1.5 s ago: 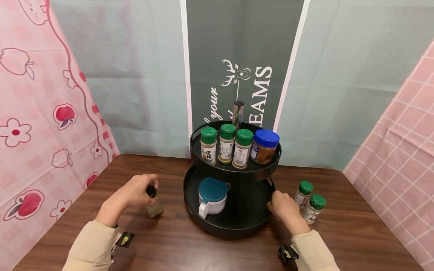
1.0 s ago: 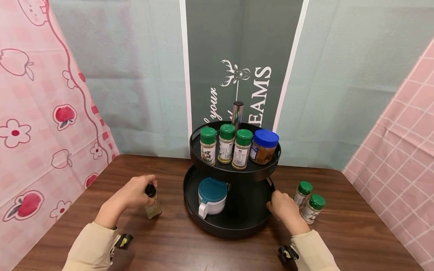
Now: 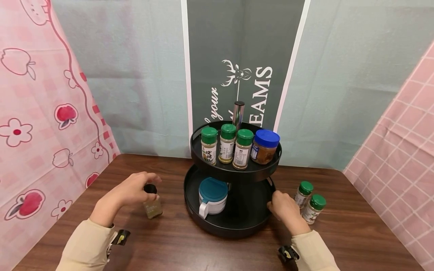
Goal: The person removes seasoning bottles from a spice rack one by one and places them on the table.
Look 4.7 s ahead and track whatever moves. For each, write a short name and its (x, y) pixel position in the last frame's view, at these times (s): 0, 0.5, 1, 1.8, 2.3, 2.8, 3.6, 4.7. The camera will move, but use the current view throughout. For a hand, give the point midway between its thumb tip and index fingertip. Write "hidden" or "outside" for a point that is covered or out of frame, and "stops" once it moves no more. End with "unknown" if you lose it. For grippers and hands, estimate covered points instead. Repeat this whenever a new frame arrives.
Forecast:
left hand: (161, 193) (170, 190) (185, 190) (203, 198) (208, 209) (207, 214) (208, 208) (204, 203)

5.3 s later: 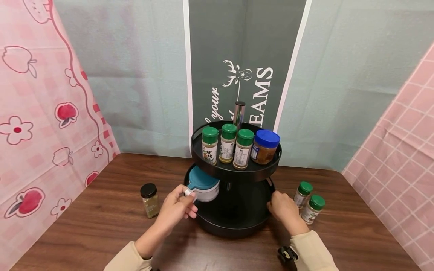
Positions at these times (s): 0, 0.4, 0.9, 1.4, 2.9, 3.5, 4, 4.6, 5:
white seasoning pot with teal lid: (204, 184) (193, 186) (181, 193) (172, 205) (169, 220) stops
left hand: (197, 197) (184, 202) (167, 209) (155, 222) (154, 235) (153, 236) (145, 238) (146, 219) (163, 198)

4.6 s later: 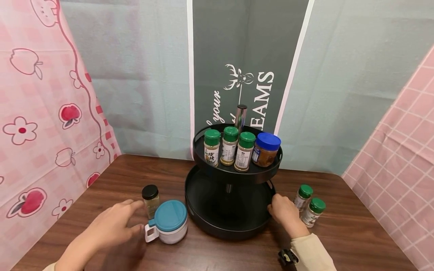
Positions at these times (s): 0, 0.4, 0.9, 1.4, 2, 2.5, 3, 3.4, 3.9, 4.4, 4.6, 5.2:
green-capped spice bottle with bold black lettering: (212, 148) (212, 148) (212, 148) (212, 148) (212, 148) (212, 148) (212, 149) (212, 149) (212, 142) (209, 142) (206, 139) (195, 137)
left hand: (147, 220) (165, 200) (178, 177) (190, 160) (206, 142) (222, 138) (225, 141) (225, 141) (226, 132) (222, 131) (218, 129) (207, 126)

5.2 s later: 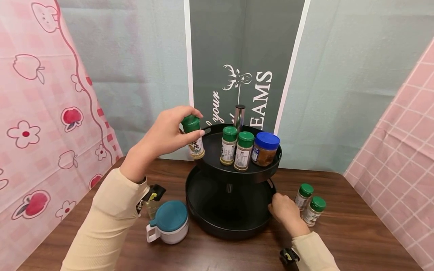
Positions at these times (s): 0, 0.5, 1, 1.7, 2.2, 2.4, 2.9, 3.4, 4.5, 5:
green-capped spice bottle with bold black lettering: (194, 138) (180, 140) (174, 151) (172, 166) (172, 174) (173, 177) (173, 183) (173, 187) stops
left hand: (205, 126) (190, 130) (183, 143) (179, 160) (180, 169) (180, 173) (179, 178) stops

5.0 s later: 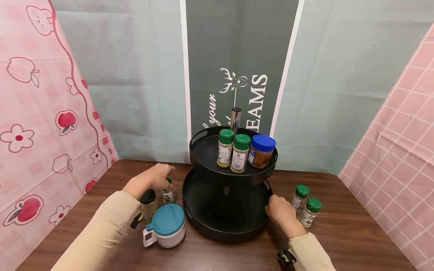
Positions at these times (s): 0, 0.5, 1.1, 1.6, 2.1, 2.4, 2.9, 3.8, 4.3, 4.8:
left hand: (178, 183) (180, 179) (182, 172) (185, 167) (196, 153) (205, 149) (214, 138) (232, 138) stops

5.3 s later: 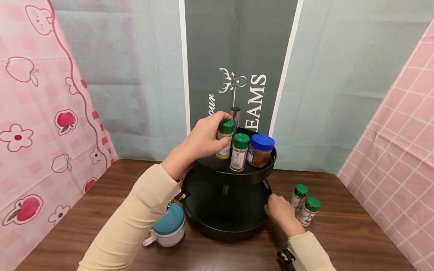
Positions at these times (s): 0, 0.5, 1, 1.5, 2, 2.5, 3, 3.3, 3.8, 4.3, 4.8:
green-capped spice bottle with white label: (225, 139) (225, 140) (215, 136) (200, 138) (182, 141) (172, 150) (156, 166) (146, 176) (133, 188) (128, 189) (121, 192)
left hand: (234, 128) (233, 128) (222, 125) (204, 127) (186, 131) (177, 140) (159, 158) (147, 170) (133, 185) (125, 186) (119, 189)

